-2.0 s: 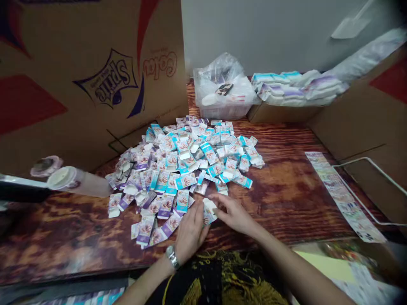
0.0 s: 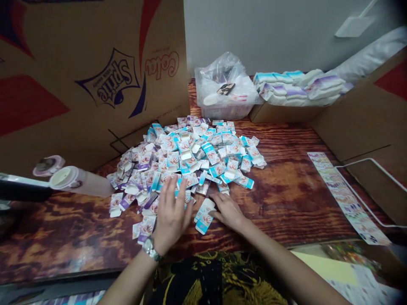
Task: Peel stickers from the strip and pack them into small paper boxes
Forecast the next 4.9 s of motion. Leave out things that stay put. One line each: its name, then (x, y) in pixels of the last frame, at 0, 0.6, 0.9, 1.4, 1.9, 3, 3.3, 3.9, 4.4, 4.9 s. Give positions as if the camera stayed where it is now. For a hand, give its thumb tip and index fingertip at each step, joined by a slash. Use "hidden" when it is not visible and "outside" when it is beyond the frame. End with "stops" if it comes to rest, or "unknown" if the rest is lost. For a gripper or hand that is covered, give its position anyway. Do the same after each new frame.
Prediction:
small blue and white paper box: (205, 217) (208, 211) (209, 213) (209, 212) (207, 209) (180, 193) (174, 188) stops
left hand: (190, 201)/(186, 180) (209, 221)/(205, 199) (207, 222)/(208, 203) (207, 221)/(208, 202) (207, 219)/(208, 207) (194, 202)/(191, 182) (208, 224)/(206, 203) (208, 223)/(205, 200) (207, 225)/(210, 202) (205, 218)/(205, 203)
right hand: (211, 212)/(208, 197) (214, 207)/(209, 199) (215, 214)/(207, 204) (212, 209)/(212, 201) (218, 205)/(210, 199) (210, 213)/(210, 199) (211, 209)/(213, 208) (213, 210)/(210, 208) (212, 216)/(209, 205) (214, 216)/(208, 215)

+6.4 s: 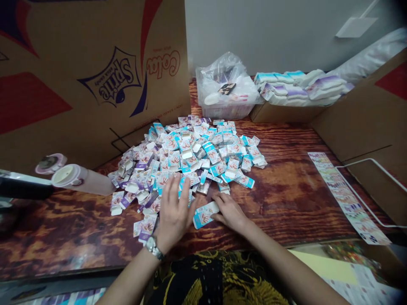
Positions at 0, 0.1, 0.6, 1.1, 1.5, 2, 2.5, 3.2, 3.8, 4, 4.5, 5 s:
small blue and white paper box: (206, 214) (208, 212) (207, 211) (209, 214) (211, 213) (207, 208) (207, 209) (205, 209) (174, 186) (166, 179) stops
left hand: (193, 199)/(189, 179) (204, 215)/(205, 195) (204, 225)/(207, 209) (207, 226)/(207, 207) (207, 222)/(208, 202) (205, 216)/(203, 196) (205, 218)/(205, 205) (204, 216)/(202, 194) (179, 177)/(161, 153) (199, 207)/(197, 188) (210, 224)/(205, 202) (206, 223)/(211, 205)
right hand: (213, 215)/(211, 199) (213, 215)/(213, 203) (214, 211)/(213, 197) (213, 208)/(213, 207) (216, 212)/(209, 204) (218, 208)/(215, 201) (214, 216)/(208, 214) (212, 210)/(204, 205) (211, 214)/(209, 199) (212, 214)/(211, 201) (211, 207)/(214, 209) (212, 214)/(209, 204)

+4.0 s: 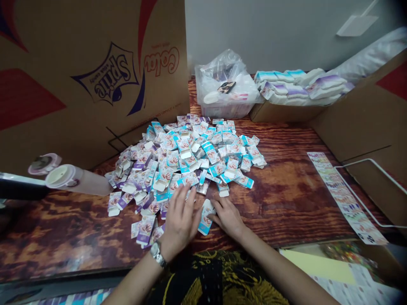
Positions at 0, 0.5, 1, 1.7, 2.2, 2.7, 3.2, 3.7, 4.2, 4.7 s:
small blue and white paper box: (206, 218) (208, 214) (212, 215) (209, 215) (208, 214) (204, 212) (198, 209) (193, 205) stops
small blue and white paper box: hidden hidden hidden hidden hidden hidden (204, 221) (211, 213) (213, 211) (216, 213)
left hand: (199, 209)/(197, 190) (209, 225)/(204, 202) (206, 225)/(211, 206) (205, 222)/(208, 206) (205, 221)/(204, 202) (201, 215)/(200, 193) (194, 205)/(191, 186) (209, 226)/(207, 205) (212, 224)/(209, 202) (209, 223)/(212, 202)
right hand: (211, 214)/(211, 202) (211, 208)/(214, 210) (212, 215)/(208, 205) (213, 208)/(209, 205) (209, 208)/(207, 207) (212, 215)/(204, 200) (211, 219)/(209, 204) (214, 211)/(213, 205) (222, 207)/(217, 203) (220, 212)/(215, 203)

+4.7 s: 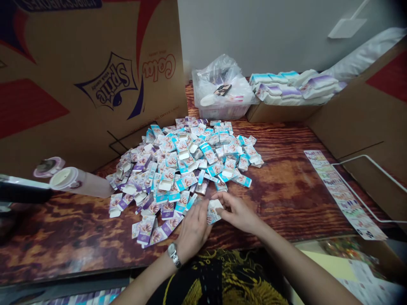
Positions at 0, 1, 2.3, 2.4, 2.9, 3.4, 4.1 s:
small blue and white paper box: hidden hidden (213, 211) (213, 211) (212, 212) (213, 214) (208, 205)

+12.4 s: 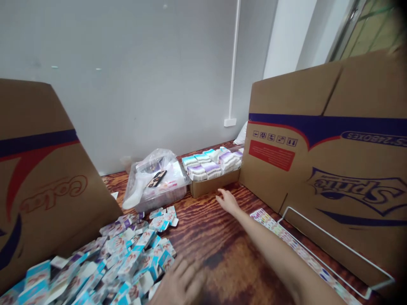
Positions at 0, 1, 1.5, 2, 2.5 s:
bundle of flat purple and white boxes: (229, 160) (228, 158) (229, 159) (211, 157) (200, 157)
left hand: (199, 289)/(207, 278) (204, 194)/(204, 183) (201, 194)/(205, 183) stops
right hand: (218, 197)/(219, 190) (230, 157)/(234, 153) (226, 155)/(233, 156) (208, 160)/(204, 155) (199, 160)/(199, 151)

